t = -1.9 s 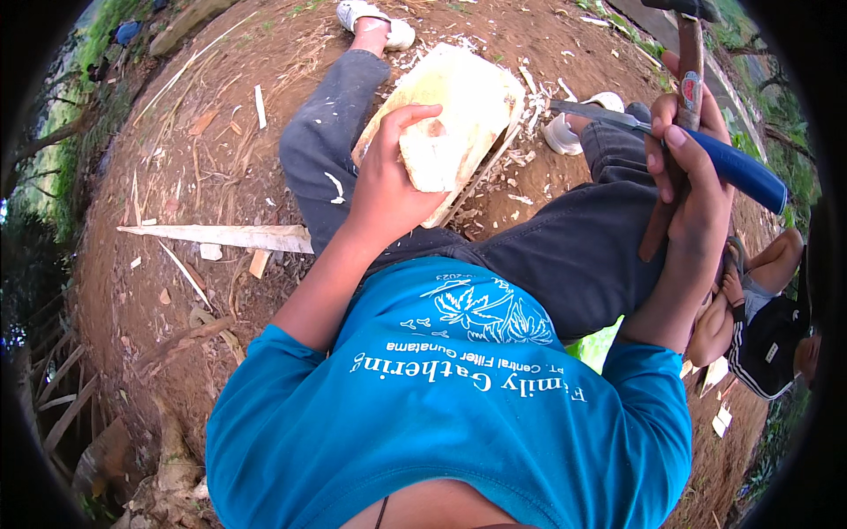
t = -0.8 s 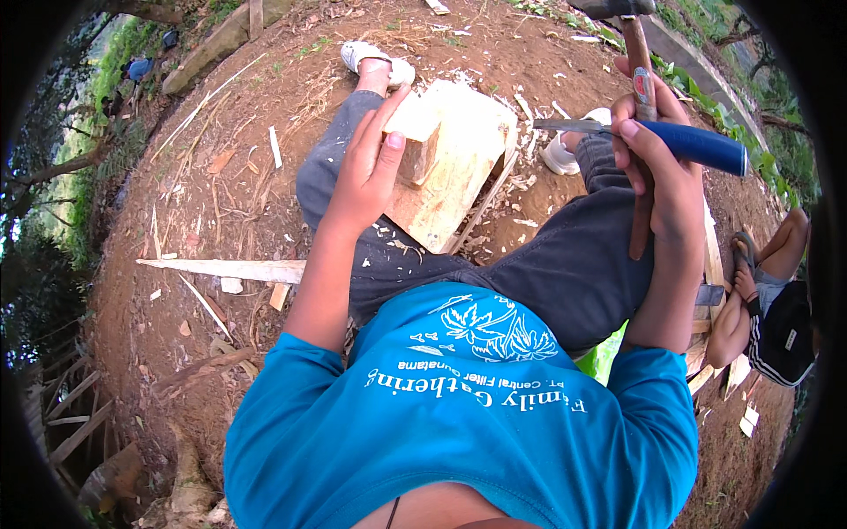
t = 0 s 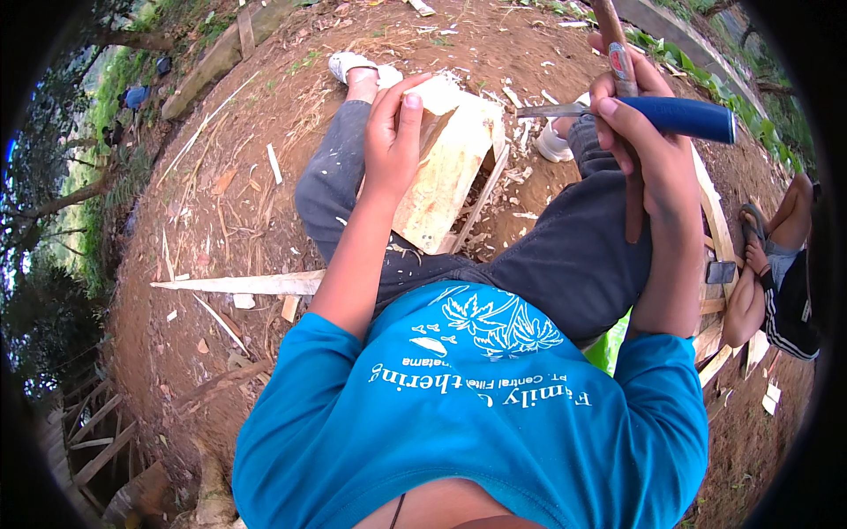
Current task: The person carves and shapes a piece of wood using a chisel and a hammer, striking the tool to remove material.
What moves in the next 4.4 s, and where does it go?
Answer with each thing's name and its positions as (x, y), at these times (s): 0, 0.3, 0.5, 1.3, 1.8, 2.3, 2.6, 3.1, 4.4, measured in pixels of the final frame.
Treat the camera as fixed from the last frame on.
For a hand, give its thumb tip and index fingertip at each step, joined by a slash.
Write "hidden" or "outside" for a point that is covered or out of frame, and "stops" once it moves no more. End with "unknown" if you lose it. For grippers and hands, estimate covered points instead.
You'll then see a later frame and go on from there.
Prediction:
small notched wooden block: (427, 119) (421, 175) (420, 183) (423, 185) stops
blue-handled chisel: (627, 111) (631, 110) (632, 111) (636, 110) (635, 110) (633, 108) (632, 111) hidden (486, 103)
wooden-handled hammer: (626, 87) (631, 93) (636, 131) (640, 162) (639, 162) (638, 163) (637, 164) (643, 98) (572, 167)
left hand: (417, 96)/(427, 77) (455, 142)/(461, 132) (453, 161)/(464, 147) (458, 162)/(458, 155) (434, 131)/(431, 124) (427, 130)/(413, 92) (467, 174)/(467, 159) (384, 99)/(391, 92) (475, 153)/(474, 142)
right hand: (602, 98)/(595, 43) (608, 99)/(602, 45) (611, 99)/(608, 48) (610, 97)/(609, 42) (604, 92)/(606, 46) (603, 93)/(606, 47) (609, 94)/(605, 41) (624, 100)/(615, 50) (464, 76)/(465, 64)

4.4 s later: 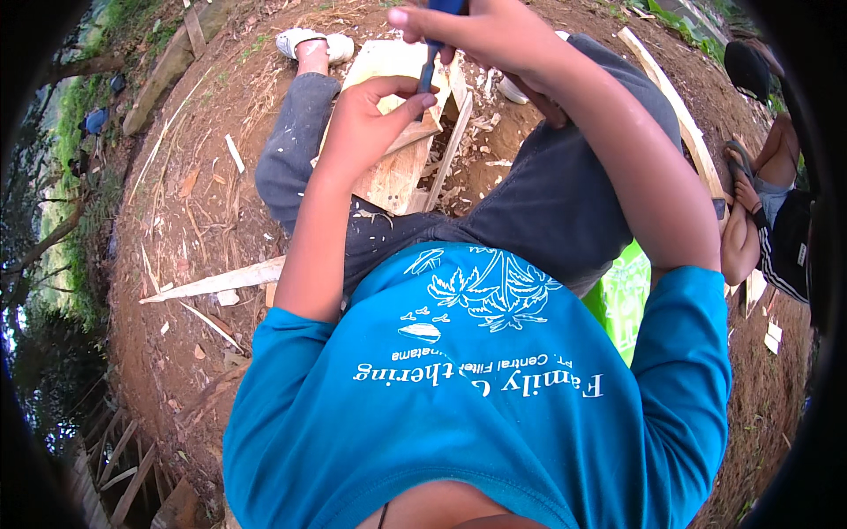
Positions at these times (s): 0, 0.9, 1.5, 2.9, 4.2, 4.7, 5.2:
small notched wooden block: (390, 138) (390, 138) (390, 138) (390, 138) (325, 216) (312, 201) (309, 218)
blue-handled chisel: (434, 46) (414, 56) (406, 57) (427, 54) (392, 101) (396, 100) (378, 96)
wooden-handled hammer: (540, 101) (464, 89) (451, 85) (456, 74) (389, 99) (385, 90) (447, 121)
left hand: (431, 101)/(429, 90) (433, 82)/(424, 78) (414, 69)/(412, 63) (402, 55)/(406, 69) (343, 234)/(324, 202) (334, 216)/(300, 188) (333, 198)/(278, 172)
right hand: (402, 18)/(405, 9) outside outside outside (382, 97)/(392, 84) (387, 83)/(394, 69) (370, 103)/(376, 82)

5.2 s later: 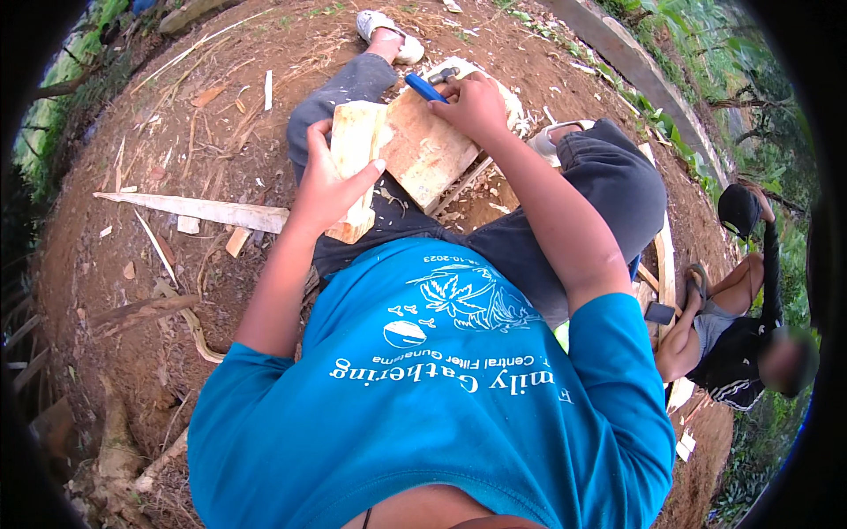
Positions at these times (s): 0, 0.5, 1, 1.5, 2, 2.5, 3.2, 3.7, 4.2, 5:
small notched wooden block: (356, 165) (415, 142) (430, 168) (438, 159) (427, 166) (428, 168) (431, 171) (428, 164) stops
blue-handled chisel: (441, 103) (549, 96) (589, 141) (519, 128) (479, 132) (476, 138) (480, 137) (494, 137) (474, 132) (486, 116)
left hand: (377, 163)/(337, 115) (448, 123)/(404, 67) (444, 185)/(462, 144) (456, 178)/(454, 137) (464, 180)/(455, 148) (456, 148)/(448, 150) (458, 150)/(442, 155) (451, 141)/(439, 143) (443, 142)/(429, 144) (444, 138)/(428, 144)
right hand: (432, 106)/(445, 92) (553, 56)/(557, 46) (624, 89)/(608, 90) (569, 28)/(564, 57) (488, 0)/(493, 30) (461, 12)/(469, 34) (467, 23)/(475, 41) (491, 27)/(501, 50) (467, 15)/(476, 36) (486, 7)/(493, 29)

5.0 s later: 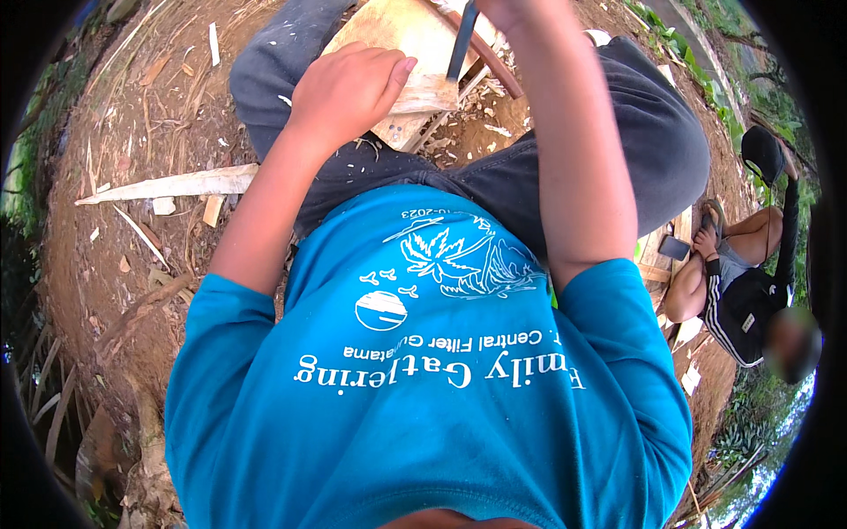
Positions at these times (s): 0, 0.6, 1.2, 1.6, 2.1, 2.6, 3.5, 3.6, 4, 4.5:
small notched wooden block: (397, 95) (397, 94) (396, 93) (399, 93) (404, 94) (377, 94) (380, 56) (389, 47) (356, 42) (369, 64)
blue-handled chisel: (464, 32) (472, 15) (460, 16) (446, 16) outside (533, 27) (670, 196) (665, 185) (624, 160) (600, 176)
left hand: (412, 63)/(394, 71) (410, 63)/(392, 73) (408, 62)/(390, 71) (398, 53)/(385, 63) (423, 61)/(425, 55) (340, 120)/(339, 74) (369, 8)/outside outside outside outside

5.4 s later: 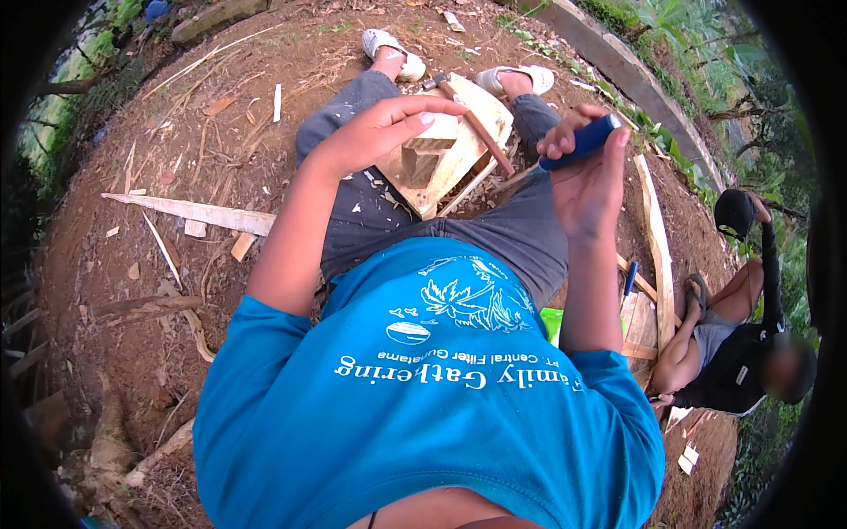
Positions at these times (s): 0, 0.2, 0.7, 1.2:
blue-handled chisel: (549, 160) (545, 124) (515, 105) (517, 119)
left hand: (434, 120)/(460, 112) (430, 115)/(456, 110) (423, 111)/(452, 108) (419, 109)/(448, 105)
right hand: (632, 132)/(578, 111) (666, 103)/(586, 64) (645, 82)/(566, 47) (630, 110)/(566, 67)

